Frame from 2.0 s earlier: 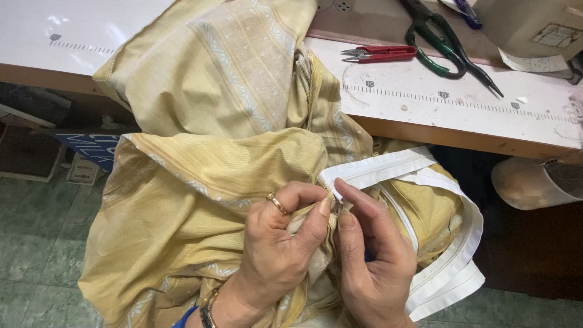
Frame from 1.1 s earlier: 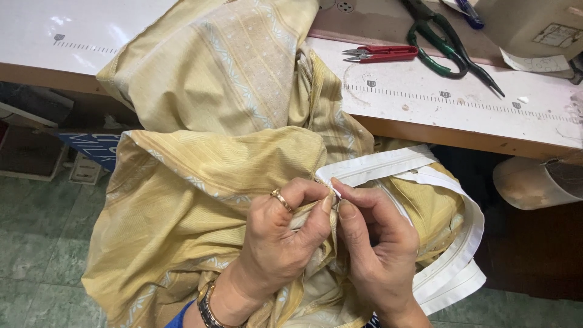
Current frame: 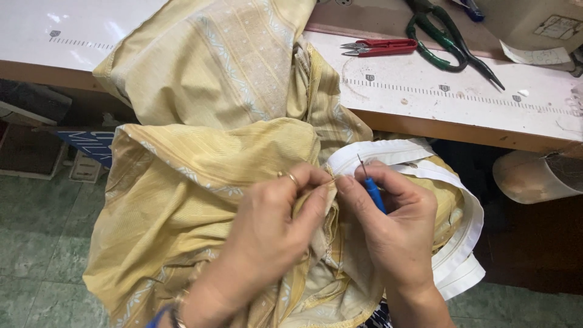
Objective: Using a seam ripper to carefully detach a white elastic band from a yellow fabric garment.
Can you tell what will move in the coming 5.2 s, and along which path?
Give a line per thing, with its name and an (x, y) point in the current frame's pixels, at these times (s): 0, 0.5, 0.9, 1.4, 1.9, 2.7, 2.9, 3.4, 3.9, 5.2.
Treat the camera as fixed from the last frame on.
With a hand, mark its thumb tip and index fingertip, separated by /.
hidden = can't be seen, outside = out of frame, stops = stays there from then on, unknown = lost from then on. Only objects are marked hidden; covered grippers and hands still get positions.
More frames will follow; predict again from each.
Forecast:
yellow patterned fabric garment: (228, 169) (231, 165) (232, 163) (235, 158) (238, 154) (237, 155) (239, 158) (242, 162) stops
white elastic band: (428, 167) (435, 169) (435, 168) (436, 164) (440, 164) (440, 165) (438, 165) (435, 167) stops
blue seam ripper: (373, 190) (378, 197) (380, 195) hidden hidden (380, 214) (382, 219) (381, 221) (387, 226) (383, 229)
left hand: (326, 191)/(333, 192) (311, 190)/(336, 189) (347, 183)/(336, 198) (341, 172)/(333, 189) (340, 178)/(337, 185) (341, 180)/(337, 182) (341, 184)/(337, 185) (340, 189)/(335, 190) (337, 195)/(334, 197) (337, 196)/(334, 197)
right hand: (342, 181)/(351, 187) (348, 182)/(353, 193) (351, 184)/(353, 188) (364, 201)/(348, 174) (355, 190)/(345, 168) (356, 189)/(348, 165) (355, 192)/(351, 165) (356, 200)/(349, 173) (357, 205)/(347, 172) (356, 207)/(346, 175)

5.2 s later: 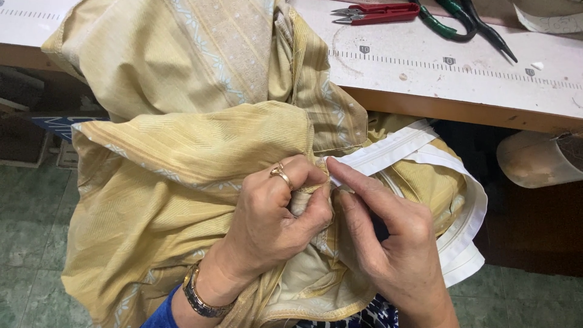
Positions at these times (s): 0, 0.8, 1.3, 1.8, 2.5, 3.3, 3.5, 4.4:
blue seam ripper: (373, 225) (358, 218) (342, 181) (373, 190) (372, 207) (370, 229) (369, 228) (331, 185)
left hand: (322, 188)/(318, 190) (321, 189)/(316, 190) (333, 197)/(328, 200) (326, 194)/(321, 194) (327, 182)/(323, 187) (324, 185)/(321, 186) (326, 188)/(320, 188) (318, 183)/(316, 192)
right hand: (344, 200)/(332, 165) (339, 197)/(333, 174) (348, 184)/(338, 193) (342, 178)/(354, 202) (358, 204)/(348, 176) (340, 197)/(337, 174) (339, 198)/(337, 173) (335, 189)/(326, 171)

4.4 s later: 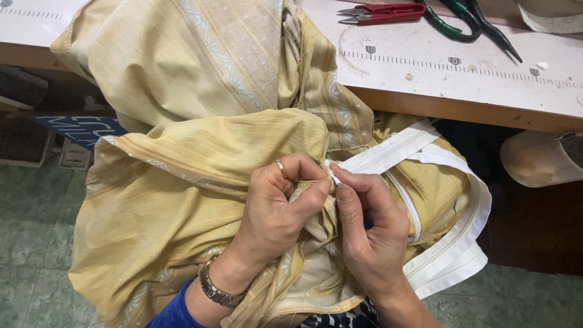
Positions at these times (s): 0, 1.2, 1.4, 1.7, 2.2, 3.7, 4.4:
blue seam ripper: (339, 184) (375, 187) (373, 203) (370, 222) (374, 227) (346, 182) (383, 189)
left hand: (326, 182)/(324, 191) (338, 184)/(329, 190) (338, 183)/(332, 191) (332, 185)/(329, 191) (330, 188)/(328, 193) (338, 199)/(334, 205) (334, 194)/(334, 197)
right hand: (343, 188)/(334, 170) (345, 172)/(357, 194) (365, 203)/(349, 174) (346, 199)/(343, 168) (346, 198)/(342, 171) (349, 187)/(335, 185) (356, 181)/(362, 199)

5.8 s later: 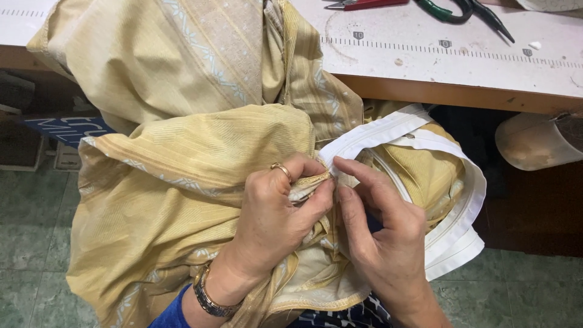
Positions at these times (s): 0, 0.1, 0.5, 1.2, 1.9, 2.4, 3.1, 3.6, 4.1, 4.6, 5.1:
blue seam ripper: (369, 219) (368, 219) (361, 213) (338, 180) (376, 186) (372, 177) (346, 184) (343, 184) (337, 185) (339, 169) (374, 180)
left hand: (331, 182)/(326, 178) (330, 182)/(323, 177) (329, 182)/(326, 181) (330, 189)/(329, 189) (324, 180)/(323, 177) (331, 181)/(321, 176) (323, 177)/(321, 173) (326, 178)/(320, 175) (321, 177)/(321, 181) (326, 181)/(328, 188) (323, 184)/(321, 191)
right hand: (342, 190)/(338, 164) (341, 189)/(338, 162) (341, 188)/(337, 156) (347, 184)/(335, 166) (347, 172)/(343, 175) (343, 165)/(350, 182) (344, 186)/(333, 177) (341, 186)/(332, 178) (340, 188)/(333, 188) (346, 167)/(344, 193) (345, 169)/(353, 184)

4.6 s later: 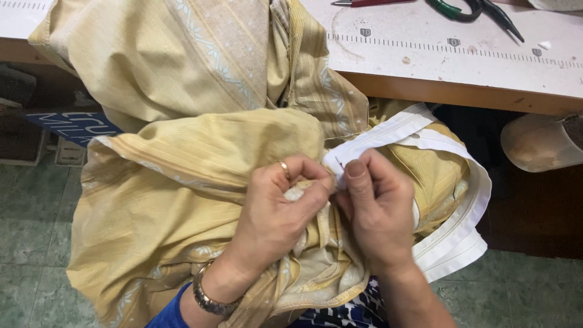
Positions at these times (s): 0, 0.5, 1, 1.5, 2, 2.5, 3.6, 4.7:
blue seam ripper: (343, 169) (379, 180) (348, 188) (347, 186) (344, 185) (371, 196) (345, 191) (342, 189)
left hand: (330, 181)/(331, 188) (327, 184)/(324, 191) (326, 174)/(326, 178) (328, 175)/(325, 176) (326, 174)/(326, 176) (330, 182)/(330, 188) stops
right hand: (351, 167)/(348, 193) (349, 169)/(357, 183) (347, 194)/(338, 173) (347, 189)/(333, 171) (345, 188)/(336, 175) (342, 178)/(343, 184) (346, 201)/(339, 172) (347, 194)/(338, 182)

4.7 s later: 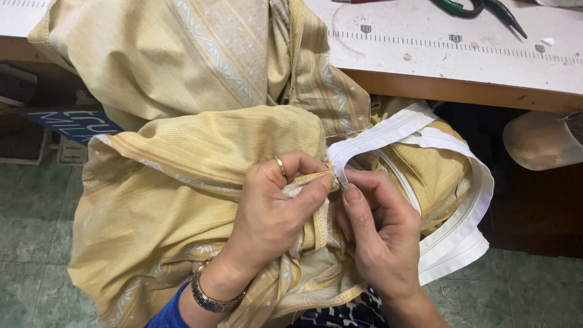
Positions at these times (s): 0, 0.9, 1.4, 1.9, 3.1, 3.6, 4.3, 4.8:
blue seam ripper: (343, 187) (340, 185) (338, 175) (375, 188) (353, 187) (354, 186) (350, 187) (381, 209)
right hand: (348, 192)/(338, 179) (346, 192)/(337, 184) (347, 176)/(351, 197) (345, 180)/(350, 187) (351, 193)/(341, 181) (350, 192)/(343, 190) (344, 191)/(340, 195) (345, 198)/(333, 194)

